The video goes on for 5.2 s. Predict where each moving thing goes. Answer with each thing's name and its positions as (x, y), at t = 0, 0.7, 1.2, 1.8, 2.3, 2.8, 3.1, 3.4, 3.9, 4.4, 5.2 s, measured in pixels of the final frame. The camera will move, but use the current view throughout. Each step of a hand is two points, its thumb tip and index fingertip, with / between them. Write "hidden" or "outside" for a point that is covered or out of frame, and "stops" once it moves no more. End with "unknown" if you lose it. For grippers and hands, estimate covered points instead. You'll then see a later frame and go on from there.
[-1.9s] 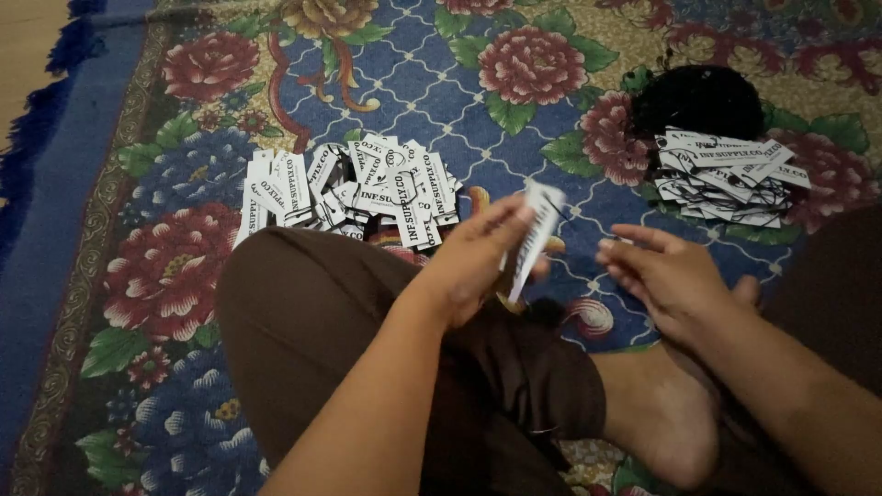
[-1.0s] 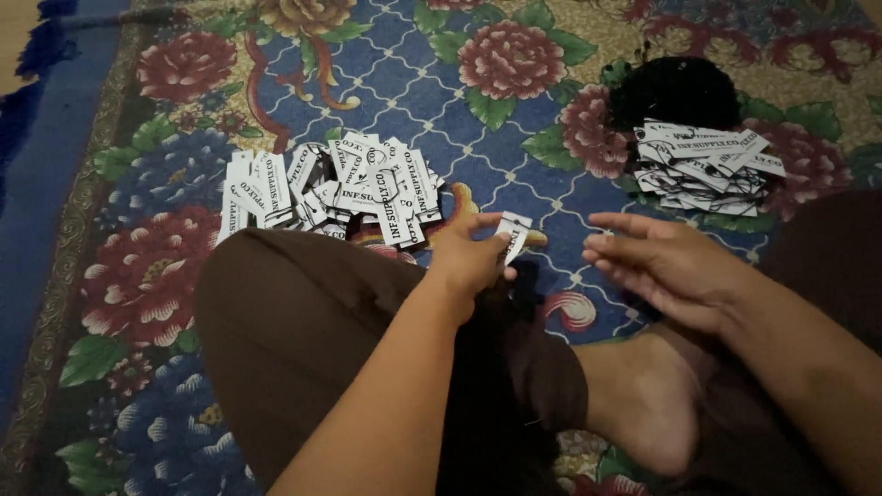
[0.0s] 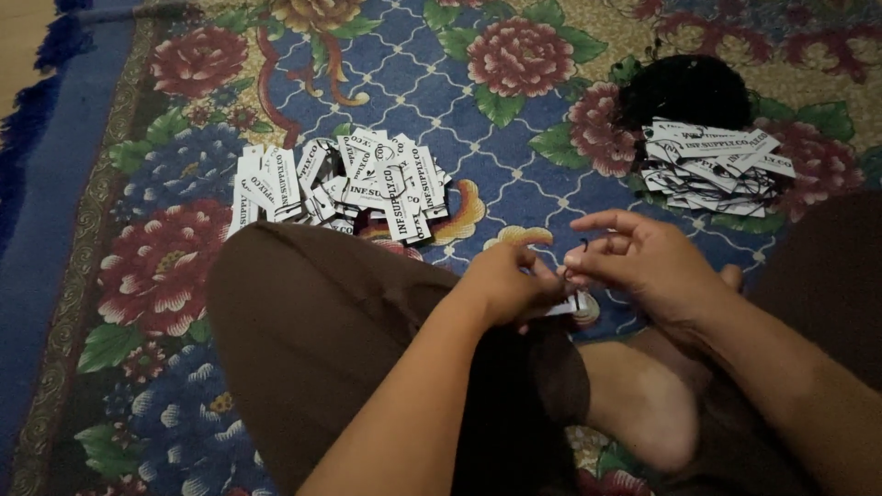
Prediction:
white INF.SUPPLY.CO tag: (550, 304) (538, 264) (559, 314) (553, 313) (554, 284) (553, 288) (552, 305) (563, 300) (522, 248) (409, 204) (431, 212)
left hand: (567, 297)/(560, 293) (540, 243)/(539, 230) (579, 303)/(566, 306) (570, 294)/(567, 302) (556, 270)/(564, 263) (559, 279)/(562, 272) (561, 289)/(563, 290) (557, 284)/(558, 283) (517, 239)/(520, 222) (483, 229)/(431, 178) (529, 258)/(531, 253)
right hand: (578, 263)/(577, 223) (581, 273)/(572, 259) (594, 296)/(575, 271) (587, 283)/(558, 235) (573, 273)/(572, 237) (569, 280)/(561, 247) (574, 288)/(584, 260) (571, 290)/(598, 268) (629, 259)/(625, 234) (613, 269)/(607, 241) (696, 187)/(701, 171)

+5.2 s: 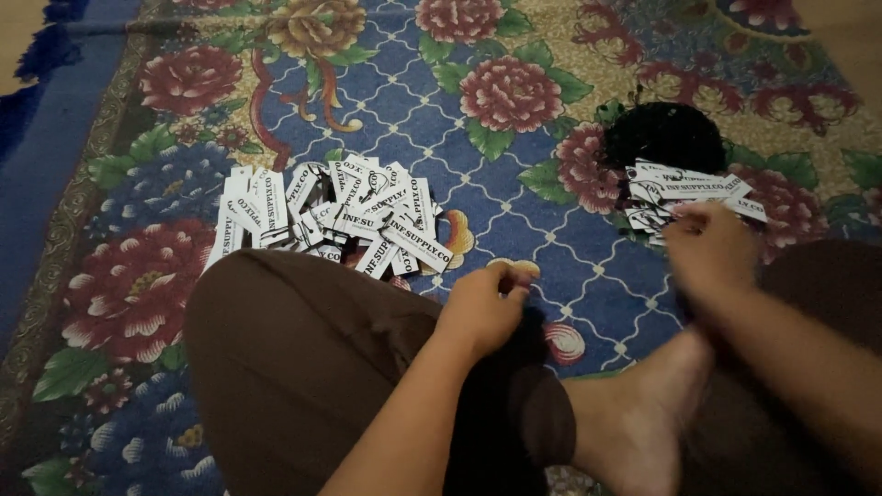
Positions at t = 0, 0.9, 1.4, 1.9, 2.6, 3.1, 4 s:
white INF.SUPPLY.CO tag: hidden (687, 209) (656, 195) (589, 281) (564, 292) (601, 281) (570, 287)
left hand: (518, 294)/(520, 289) (519, 301)/(520, 296) (513, 288)/(515, 253) (533, 271)/(542, 277) (542, 302)/(550, 302) (564, 316)/(563, 328) (542, 295)/(553, 302)
right hand: (676, 233)/(680, 218) (686, 222)/(695, 195) (648, 220)/(655, 179) (569, 298)/(578, 258) (564, 311)/(565, 278) (604, 278)/(603, 262) (567, 280)/(569, 260)

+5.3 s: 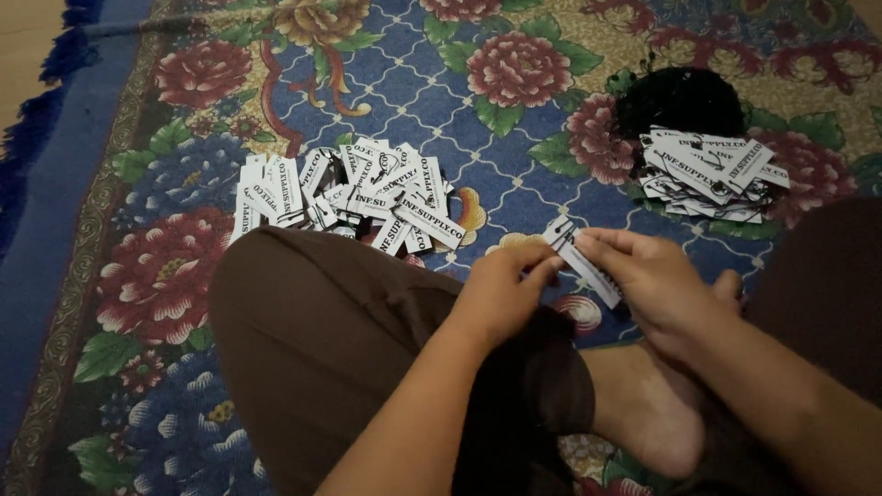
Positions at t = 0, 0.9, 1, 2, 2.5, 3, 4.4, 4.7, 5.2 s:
white INF.SUPPLY.CO tag: (584, 262) (581, 267) (583, 265) (582, 278) (582, 277) (577, 283) stops
left hand: (556, 266)/(563, 270) (546, 255)/(548, 248) (547, 255)/(552, 247) (551, 256)/(545, 250) (551, 249)/(543, 252) (548, 254)/(541, 253) (548, 245)/(543, 249) (547, 252)/(546, 246) (540, 256)/(544, 246)
right hand: (586, 240)/(584, 237) (572, 242)/(575, 236) (577, 237)/(580, 233) (573, 256)/(570, 243) (569, 254)/(570, 242) (562, 259)/(568, 246) (563, 255)/(564, 238) (564, 255)/(567, 242) (562, 260)/(566, 248)

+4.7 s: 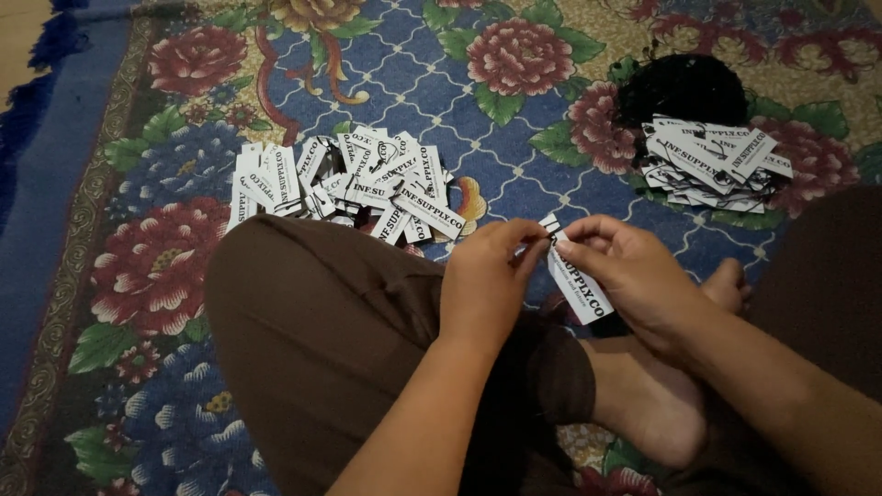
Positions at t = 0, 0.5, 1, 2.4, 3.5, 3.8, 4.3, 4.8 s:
white INF.SUPPLY.CO tag: (575, 271) (570, 274) (575, 267) (583, 296) (576, 287) (579, 278) (577, 271) (580, 266)
left hand: (545, 246)/(544, 240) (538, 250)/(542, 240) (556, 245)/(524, 197) (545, 254)/(563, 229) (547, 243)/(536, 249) (540, 231)/(534, 242) (534, 223)/(535, 236) (530, 238)/(542, 230)
right hand: (562, 249)/(565, 236) (560, 255)/(564, 242) (573, 245)/(575, 231) (565, 276)/(560, 262) (567, 260)/(562, 247) (571, 254)/(567, 241) (571, 246)/(569, 236) (571, 243)/(572, 232)

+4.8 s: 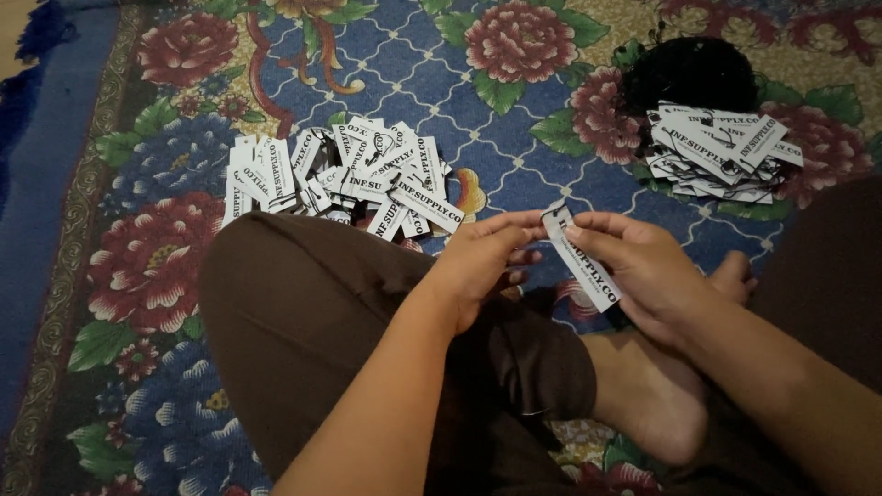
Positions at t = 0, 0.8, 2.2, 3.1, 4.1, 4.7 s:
white INF.SUPPLY.CO tag: (582, 258) (356, 153) (365, 141) stops
white INF.SUPPLY.CO tag: (700, 149) (700, 149) (677, 123) (589, 198) (583, 225) (560, 275)
left hand: (531, 229)/(542, 220) (360, 175)/(377, 193) (479, 200)/(492, 208) (519, 208)/(533, 213) (552, 247)/(561, 212) (519, 222)/(528, 208)
right hand: (572, 233)/(574, 222) (572, 229)/(574, 220) (696, 138)/(709, 135) (617, 190)/(609, 195) (607, 224)/(595, 223) (579, 269)/(565, 267)

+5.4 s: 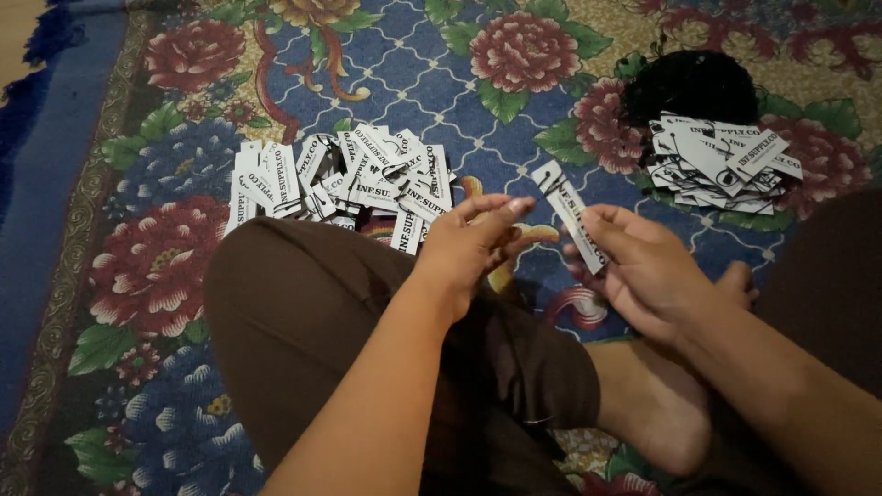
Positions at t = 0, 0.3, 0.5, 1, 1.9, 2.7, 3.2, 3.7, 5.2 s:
white INF.SUPPLY.CO tag: (571, 216) (554, 238) (558, 245) (559, 244) (570, 249) (561, 259) (562, 261) (581, 279) (556, 278)
left hand: (521, 207)/(509, 208) (536, 220)/(523, 216) (535, 214)/(523, 215) (525, 221)/(523, 216) (534, 221)/(528, 217) (541, 224)/(533, 213) (541, 227)/(540, 220) (554, 245)/(549, 237) (545, 234)/(529, 236)
right hand: (587, 210)/(580, 213) (568, 235)/(552, 229) (564, 236)/(544, 240) (562, 243)/(546, 235) (561, 228)/(568, 208) (561, 233)/(562, 216) (547, 248)/(541, 236) (569, 233)/(564, 231) (556, 247)/(554, 235)

